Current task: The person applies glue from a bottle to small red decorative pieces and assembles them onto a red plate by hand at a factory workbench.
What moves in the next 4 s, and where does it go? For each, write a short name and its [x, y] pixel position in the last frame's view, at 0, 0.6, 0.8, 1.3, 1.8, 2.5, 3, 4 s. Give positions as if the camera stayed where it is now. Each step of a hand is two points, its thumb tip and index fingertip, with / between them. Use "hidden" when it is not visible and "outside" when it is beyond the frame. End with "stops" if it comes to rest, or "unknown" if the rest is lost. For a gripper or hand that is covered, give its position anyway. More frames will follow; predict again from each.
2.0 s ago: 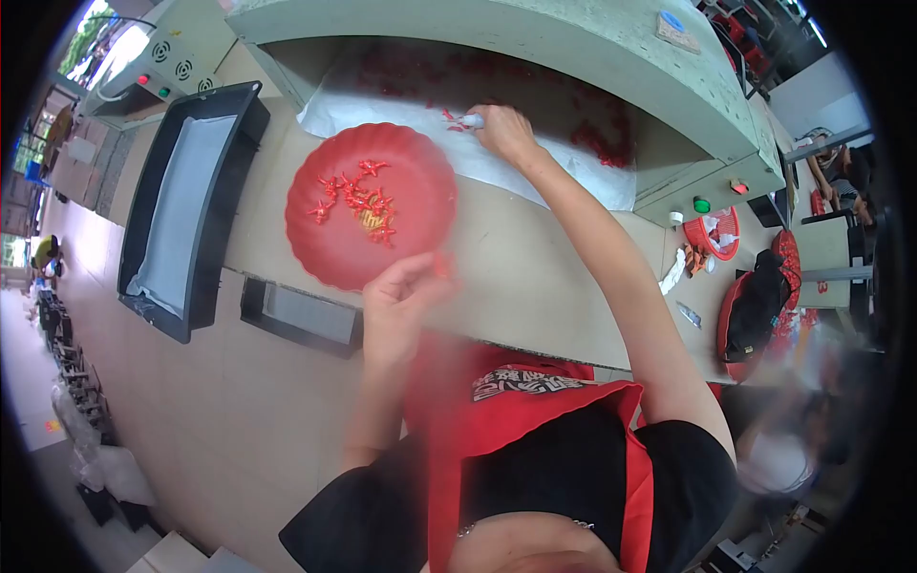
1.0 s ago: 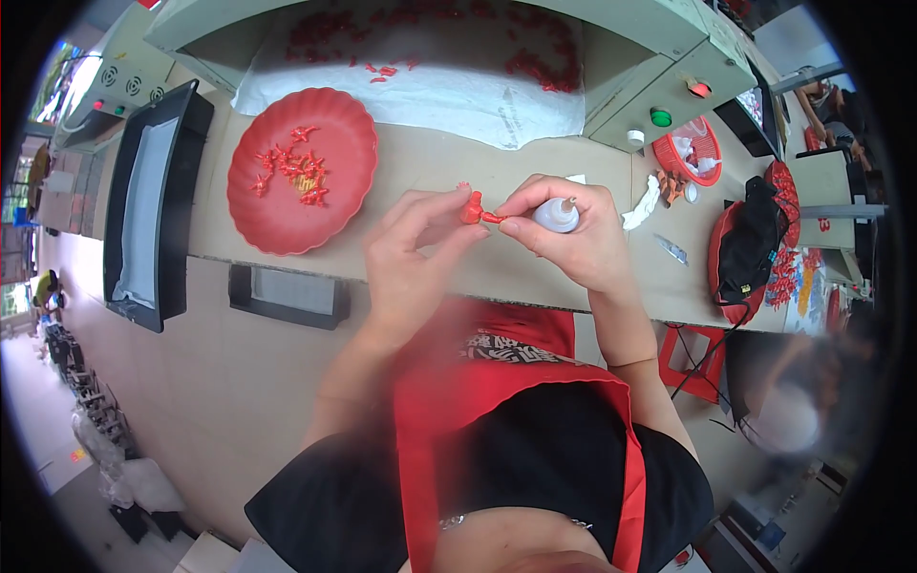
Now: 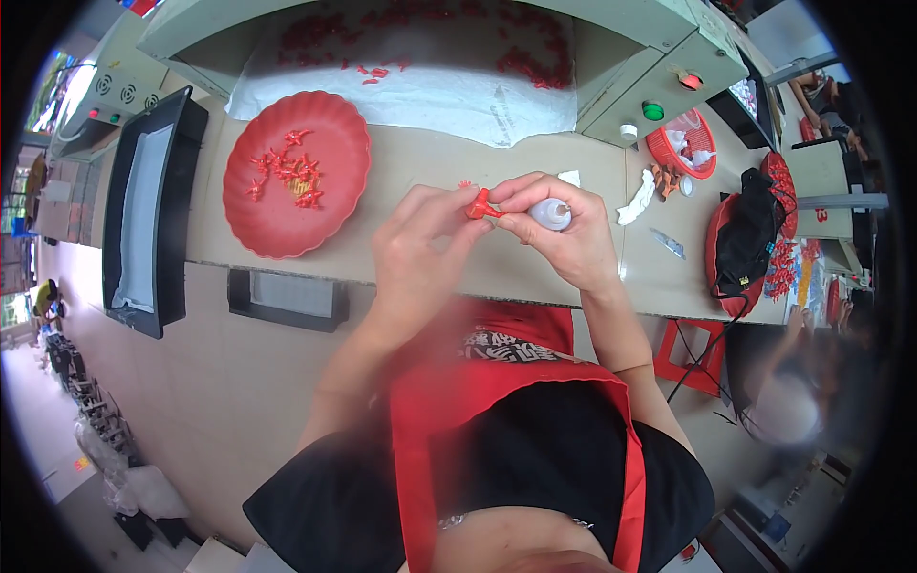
translucent glue bottle: [552, 215] [552, 207] [550, 205] [542, 204] [535, 215] [560, 194] [543, 226] [547, 237]
small white tissue: [569, 178] [569, 178] [569, 178] [569, 178] [569, 178] [569, 178] [508, 200] hidden
tiny red plastic limb: [494, 212] [495, 221] [496, 226] [492, 231] hidden hidden hidden hidden
left hand: [477, 222]/[472, 188] [480, 230]/[475, 195] [481, 235]/[476, 197] [483, 240]/[484, 202] [475, 237]/[482, 203] [425, 204]/[460, 187] [463, 207]/[488, 192] [501, 229]/[514, 218]
right hand: [505, 222]/[508, 209] [507, 229]/[516, 218] [505, 233]/[516, 221] [502, 243]/[510, 222] [485, 242]/[506, 222] [553, 195]/[561, 190] [512, 221]/[508, 203] [540, 248]/[542, 224]

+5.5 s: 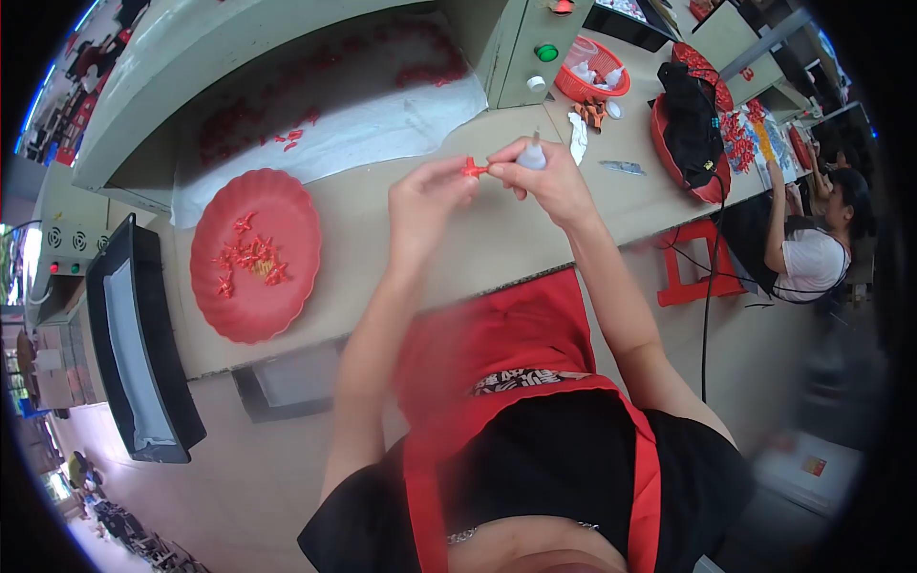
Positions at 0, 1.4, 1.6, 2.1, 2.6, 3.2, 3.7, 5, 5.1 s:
translucent glue bottle: [532, 158] [498, 151] [496, 151] [491, 149] [488, 151] [487, 151] [485, 152] [501, 140] [502, 140]
small red figurine: [471, 169] [448, 167] [448, 167] [445, 168] [445, 169] [444, 170] [441, 169] [461, 170] [463, 172]
tiny red plastic limb: [481, 170] [458, 170] [457, 168] [454, 169] [452, 171] [451, 172] [448, 172] hidden hidden
left hand: [467, 179]/[460, 160] [447, 178]/[442, 163] [447, 177]/[440, 163] [443, 176]/[438, 163] [443, 177]/[437, 165] [443, 176]/[439, 165] [443, 175]/[438, 165] [452, 175]/[458, 173] [450, 174]/[460, 176]
right hand: [495, 170]/[495, 165] [469, 167]/[468, 165] [471, 167]/[470, 166] [463, 167]/[465, 165] [461, 167]/[464, 167] [459, 170]/[463, 169] [457, 171]/[460, 169] [471, 153]/[466, 152] [471, 154]/[467, 153]

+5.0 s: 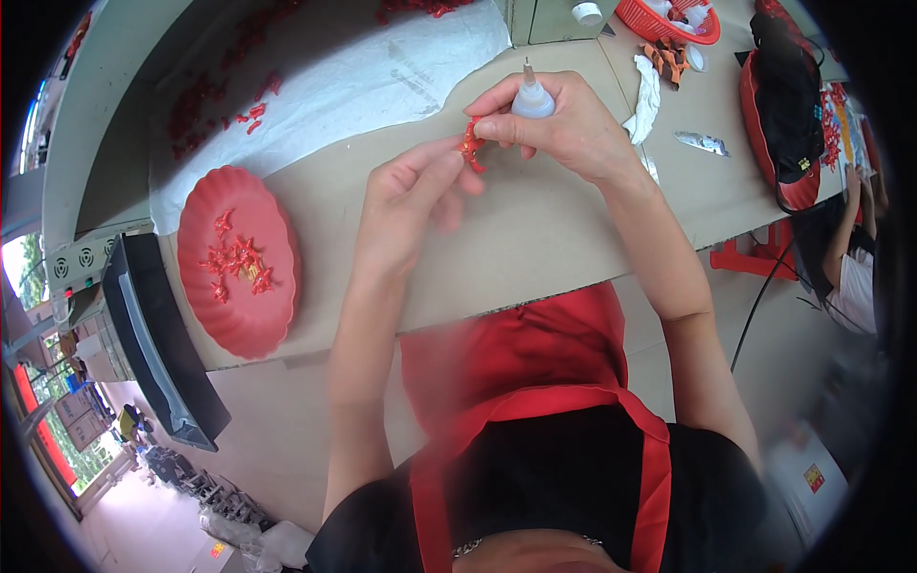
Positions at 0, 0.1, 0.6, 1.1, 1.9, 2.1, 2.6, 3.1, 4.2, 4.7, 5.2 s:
translucent glue bottle: [533, 100] [534, 100] [536, 121] [533, 127] [528, 131] [532, 127] [548, 91] [542, 89] [549, 107] [525, 133] [533, 136]
small red figurine: [471, 146] [474, 149] [462, 151] [460, 155] [464, 155] [462, 149] [448, 144] [441, 142] [493, 161] [459, 137] [473, 138]
left hand: [457, 156]/[470, 144] [454, 154]/[474, 150] [469, 165]/[463, 142] [469, 168]/[460, 146] [470, 166]/[459, 125] [466, 169]/[460, 129] [448, 158]/[441, 122] [436, 157]/[427, 121] [481, 172]/[484, 150] [446, 151]/[445, 134] [439, 157]/[426, 125]
right hand: [484, 123]/[479, 118] [484, 124]/[480, 119] [488, 132]/[481, 120] [488, 138]/[480, 128] [491, 137]/[483, 126] [490, 144]/[482, 127] [532, 113]/[518, 60] [526, 120]/[525, 61] [497, 122]/[483, 119] [474, 156]/[474, 129] [491, 148]/[482, 130]

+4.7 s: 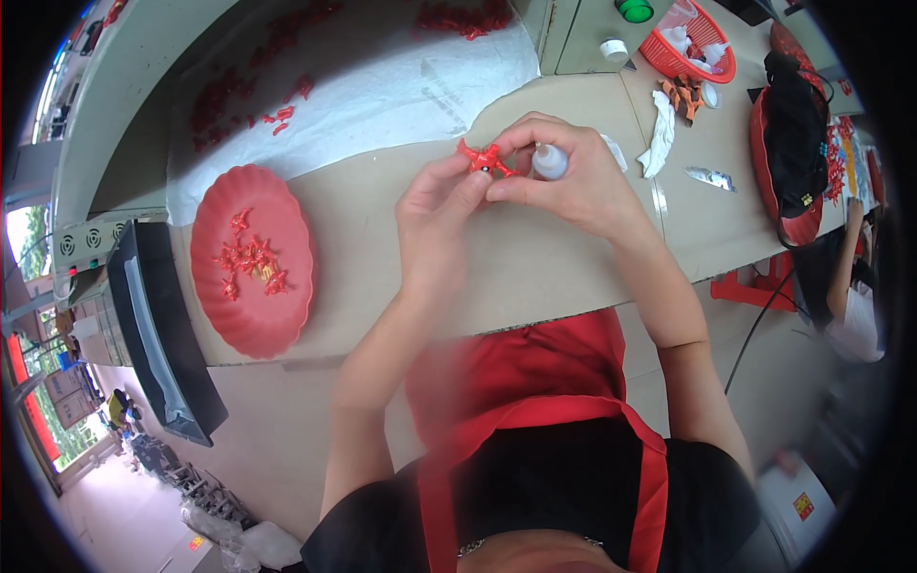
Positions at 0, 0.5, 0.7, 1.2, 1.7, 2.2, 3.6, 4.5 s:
translucent glue bottle: [549, 162] [556, 165] [553, 168] [549, 164] [555, 161] [552, 151] [538, 196] [541, 197]
small red figurine: [486, 160] [500, 163] [497, 165] [494, 170] [498, 167] [488, 154] [480, 196] [485, 199]
left hand: [473, 173]/[473, 156] [467, 179]/[456, 147] [468, 182]/[461, 158] [472, 185]/[468, 167] [476, 183]/[473, 163] [479, 176]/[469, 146] [455, 214]/[451, 195] [461, 212]/[459, 199]
right hand: [500, 180]/[501, 154] [516, 174]/[509, 156] [513, 179]/[506, 162] [511, 181]/[500, 169] [512, 179]/[502, 163] [499, 167]/[498, 140] [493, 208]/[482, 188] [496, 210]/[484, 192]

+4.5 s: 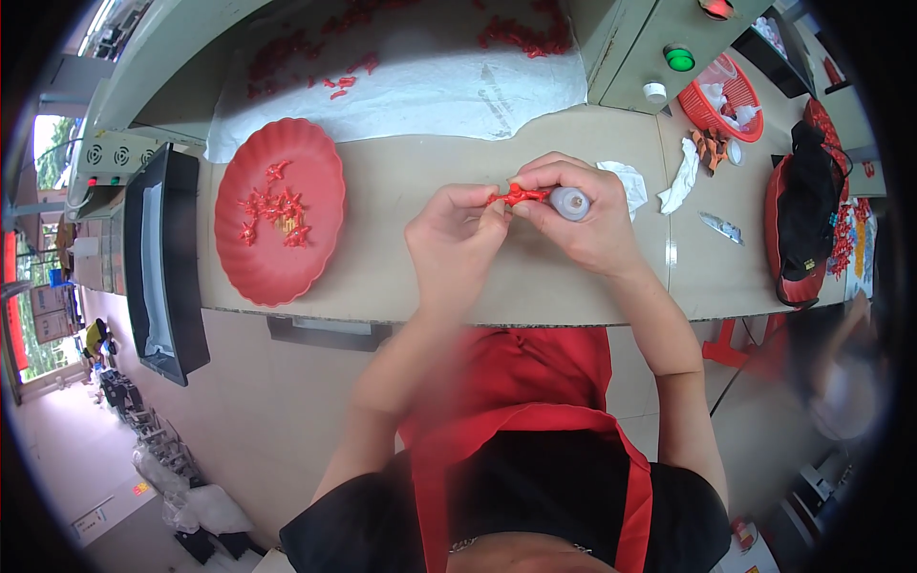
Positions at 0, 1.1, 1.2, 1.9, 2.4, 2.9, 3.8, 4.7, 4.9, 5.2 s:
translucent glue bottle: [569, 203] [597, 233] [607, 235] [558, 357] [600, 314] [641, 261] [649, 259] [600, 381] [582, 376] [570, 368]
small red figurine: [519, 195] [498, 230] [490, 239] [474, 269] [423, 230] [288, 182] hidden [298, 180] stops
small red figurine: hidden hidden hidden hidden hidden hidden hidden [503, 265] [494, 261] [480, 264]
left hand: [495, 202]/[495, 190] [493, 235]/[488, 198] [480, 243]/[471, 200] [467, 276]/[456, 251] [426, 229]/[407, 195] [291, 160]/[284, 148] outside/[421, 6] [483, 270]/[486, 223] [475, 273]/[484, 230] [466, 275]/[469, 231]
right hand: [526, 207]/[520, 188] [572, 249]/[583, 184] [590, 265]/[606, 199] [538, 343]/[547, 319] [586, 317]/[604, 265] [629, 262]/[632, 220] [643, 268]/[643, 232] [577, 369]/[602, 347] [560, 365]/[579, 342] [550, 350]/[562, 331]

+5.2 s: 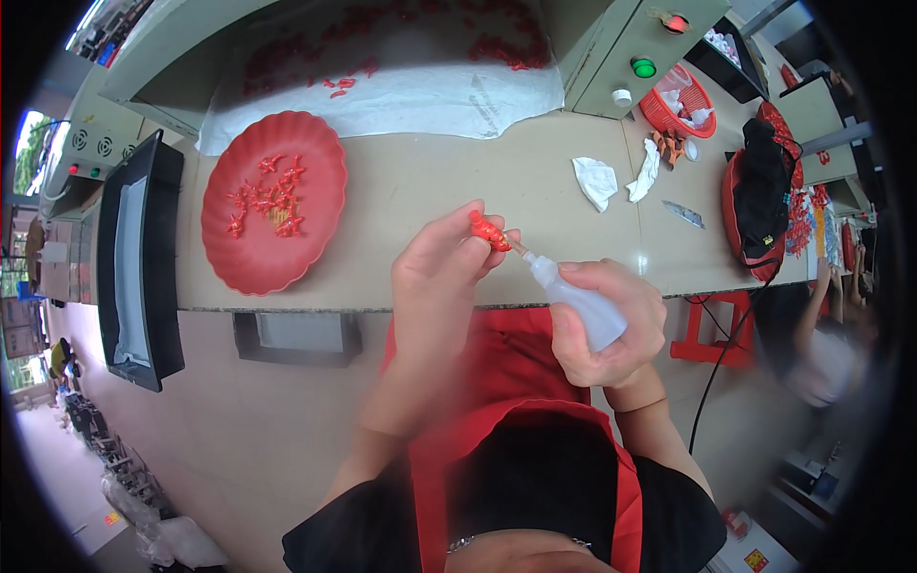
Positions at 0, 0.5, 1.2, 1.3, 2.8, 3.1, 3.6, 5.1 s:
translucent glue bottle: [582, 307] [578, 302] [581, 301] [581, 302] [588, 301] [586, 301] [585, 303] [490, 57]
small red figurine: [487, 232] [488, 232] [494, 234] [495, 234] [501, 236] [498, 233] [496, 234] [435, 215]
left hand: [476, 241]/[476, 204] [476, 242]/[483, 208] [481, 240]/[485, 206] [482, 240]/[486, 205] [485, 243]/[496, 208] [485, 242]/[496, 208] [485, 244]/[493, 211] [414, 218]/[423, 192]
right hand: [558, 299]/[574, 267] [563, 298]/[567, 264] [566, 297]/[570, 263] [565, 296]/[569, 264] [571, 295]/[578, 265] [564, 297]/[574, 266] [562, 295]/[573, 268] [473, 79]/[469, 76]

